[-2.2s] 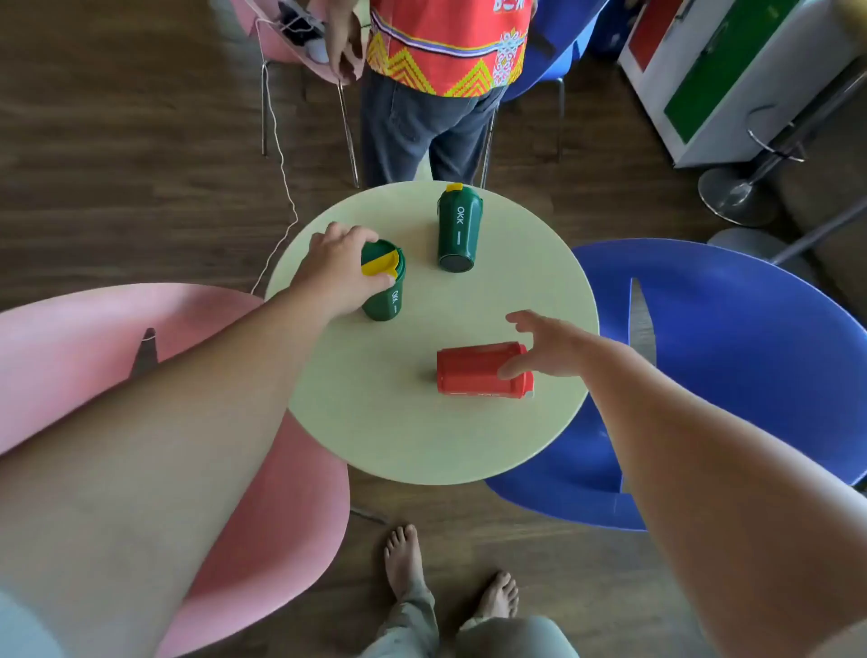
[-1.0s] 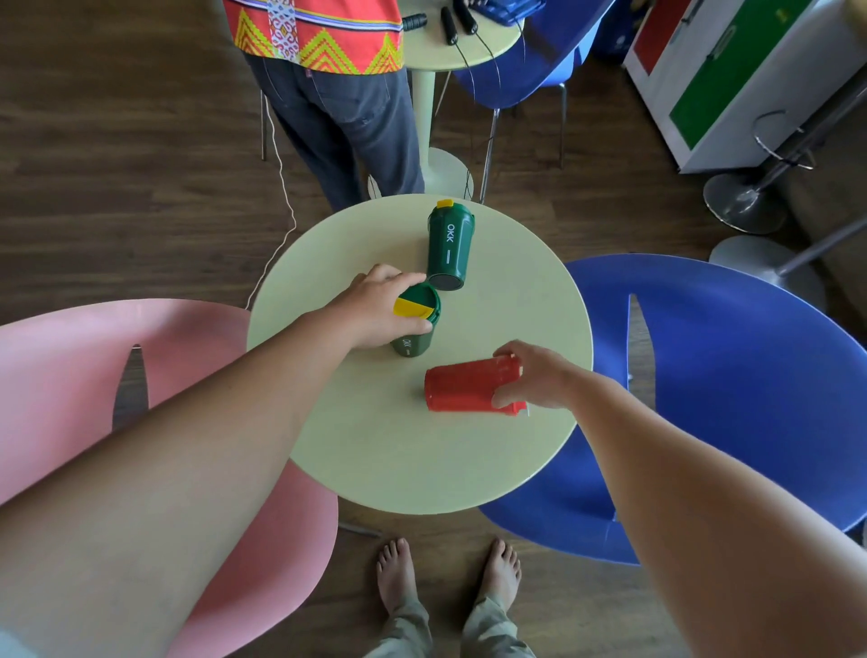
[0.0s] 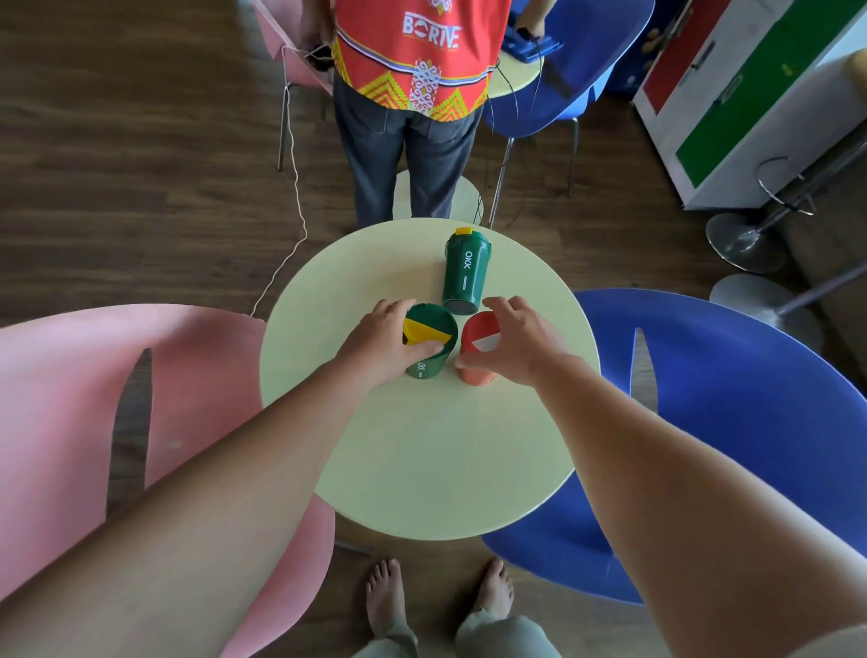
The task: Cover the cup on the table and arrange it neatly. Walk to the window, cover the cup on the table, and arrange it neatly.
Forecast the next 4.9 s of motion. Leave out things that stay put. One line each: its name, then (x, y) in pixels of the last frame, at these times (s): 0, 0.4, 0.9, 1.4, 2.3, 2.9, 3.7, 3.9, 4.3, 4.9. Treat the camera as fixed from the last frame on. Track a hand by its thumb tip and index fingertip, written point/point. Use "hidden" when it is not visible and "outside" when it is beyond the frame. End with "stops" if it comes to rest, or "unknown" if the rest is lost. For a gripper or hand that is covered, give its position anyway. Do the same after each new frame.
green cup with yellow flap: (428, 339) (430, 331) (432, 328) (431, 330) (431, 331) (432, 332) (457, 341) hidden hidden hidden
green cup with yellow flap: (466, 270) (466, 270) (463, 272) (464, 272) (466, 278) (466, 290) (495, 297) hidden hidden hidden
left hand: (440, 344)/(415, 299) (437, 349)/(412, 307) (440, 345)/(412, 307) (437, 347)/(417, 306) (435, 348)/(410, 306) (437, 344)/(408, 306) (614, 259)/(574, 216) outside/(837, 253) outside unknown
right hand: (455, 358)/(483, 308) (463, 242)/(494, 226) (447, 237)/(470, 241) (457, 293)/(452, 238) (465, 262)/(457, 244) (458, 270)/(441, 270) (641, 282)/(656, 226) outside outside unknown

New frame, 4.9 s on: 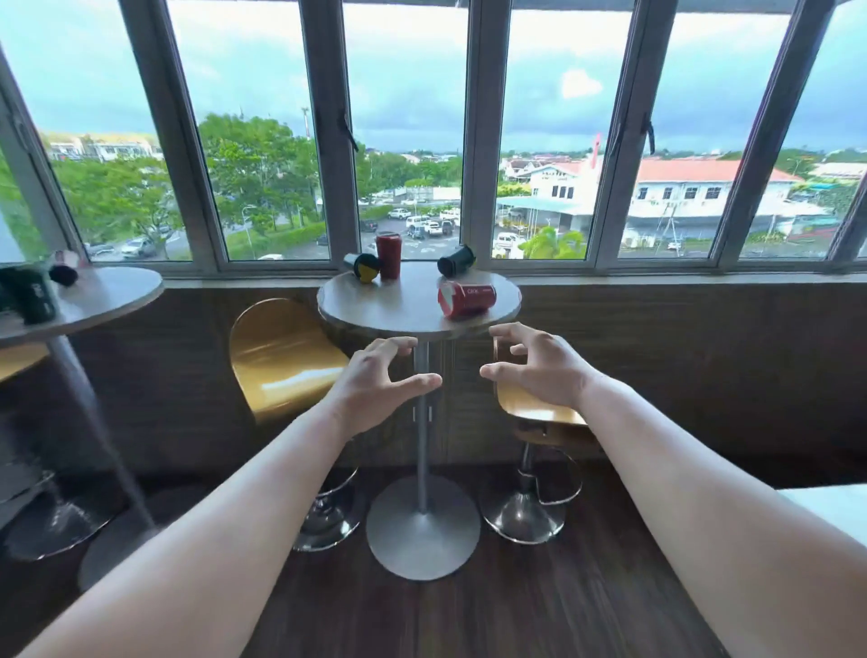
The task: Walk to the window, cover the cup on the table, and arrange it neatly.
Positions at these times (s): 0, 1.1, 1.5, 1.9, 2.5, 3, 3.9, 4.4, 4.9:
red cup with white flap: (389, 255) (390, 245) (391, 255) (392, 254) (390, 254) (407, 258) (410, 252) stops
red cup with white flap and handle: (467, 298) (467, 298) (458, 302) (438, 263) (432, 265) stops
green cup with yellow flap: (362, 266) (362, 266) (362, 266) (362, 266) (362, 266) (362, 266) (363, 266) (362, 264) (386, 270)
left hand: (437, 372)/(417, 337) (399, 232)/(394, 224) (389, 237)/(397, 237) (385, 238)/(397, 236) (390, 248)/(395, 237) (409, 253)/(413, 242) (346, 276)/(375, 254) (355, 272)/(372, 254) (374, 270)/(389, 260)
right hand: (480, 367)/(487, 328) (459, 307)/(437, 276) (452, 307)/(438, 277) (421, 268)/(435, 245) (418, 250)/(440, 248) stops

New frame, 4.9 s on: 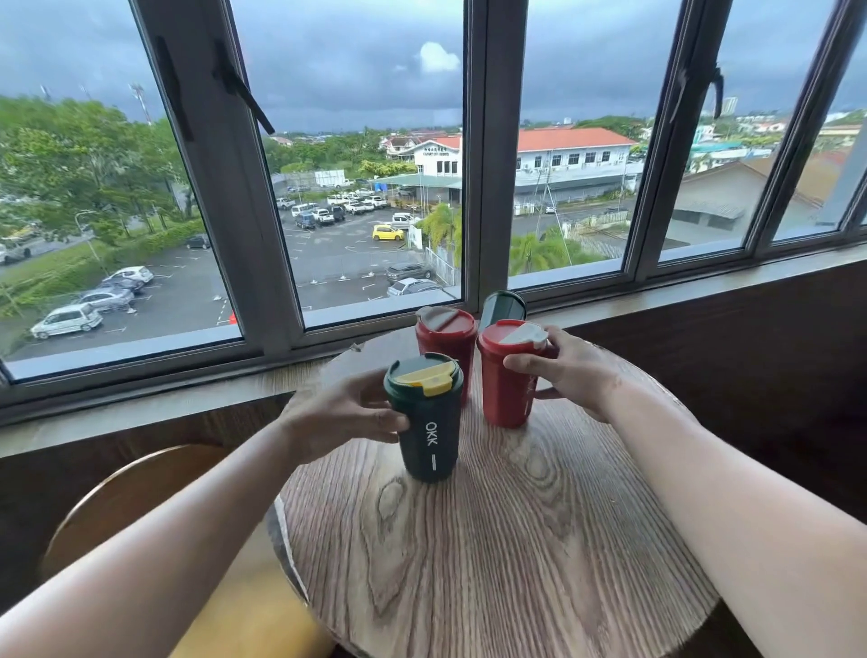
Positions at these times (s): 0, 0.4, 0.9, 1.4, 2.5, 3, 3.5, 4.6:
green cup with yellow flap: (427, 417) (433, 419) (457, 420) (482, 398) (503, 377) (504, 379) (500, 381) (491, 381)
green cup with yellow flap: (503, 308) (503, 308) (503, 308) (503, 308) (497, 326) (502, 317) (502, 322) (499, 331)
left hand: (403, 427)/(419, 384) (415, 415)/(414, 369) (472, 386)/(432, 377) (486, 385)/(466, 370) (489, 370)/(475, 365) (493, 369)/(478, 372) (490, 377)/(481, 371) (502, 376)/(445, 341)
right hand: (504, 360)/(515, 335) (501, 363)/(514, 339) (508, 360)/(517, 334) (505, 358)/(519, 332) (490, 300)/(505, 306) (499, 312)/(490, 292) (496, 284)/(483, 276) (487, 296)/(482, 305)

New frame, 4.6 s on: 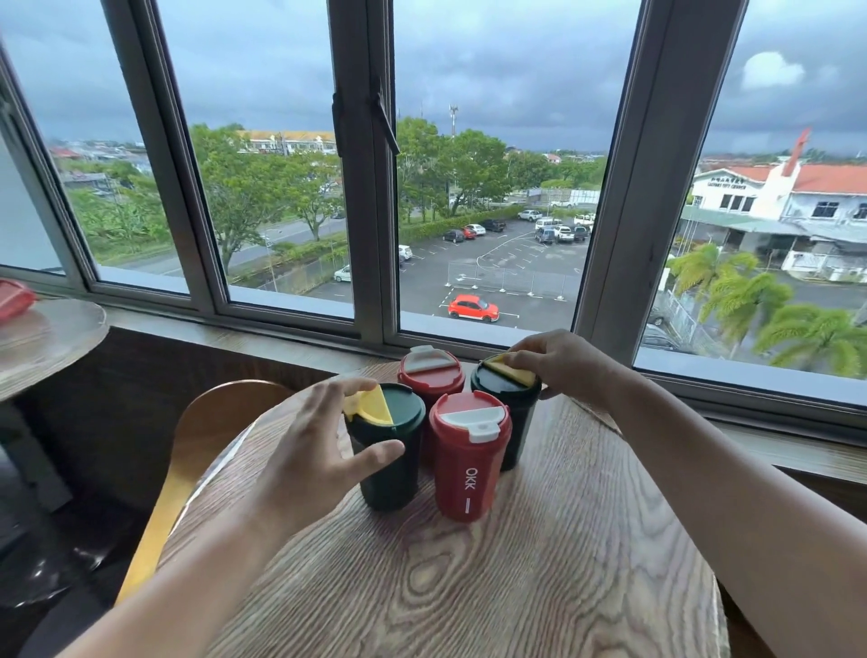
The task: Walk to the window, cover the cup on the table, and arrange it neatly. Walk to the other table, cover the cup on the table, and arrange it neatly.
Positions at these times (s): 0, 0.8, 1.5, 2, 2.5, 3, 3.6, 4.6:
left hand: (396, 447)/(377, 384) outside outside outside outside outside outside outside
right hand: (508, 359)/(508, 367) (19, 340)/(84, 301) outside outside outside outside outside outside

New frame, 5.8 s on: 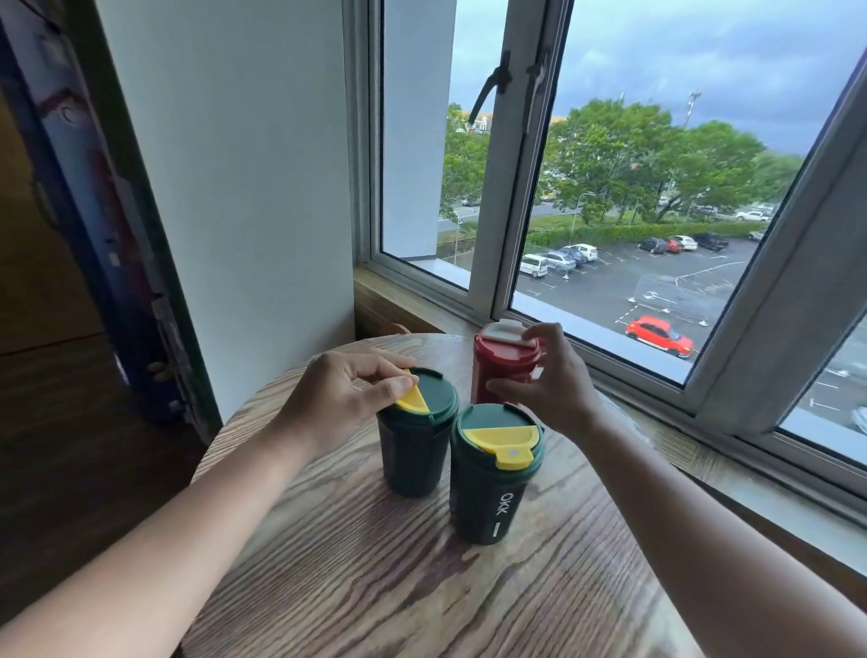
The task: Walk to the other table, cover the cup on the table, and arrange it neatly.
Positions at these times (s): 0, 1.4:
red cup with white flap: (504, 366) (484, 377)
left hand: (406, 381)/(411, 387) (410, 417)/(418, 382)
right hand: (491, 391)/(524, 344) (489, 353)/(483, 363)

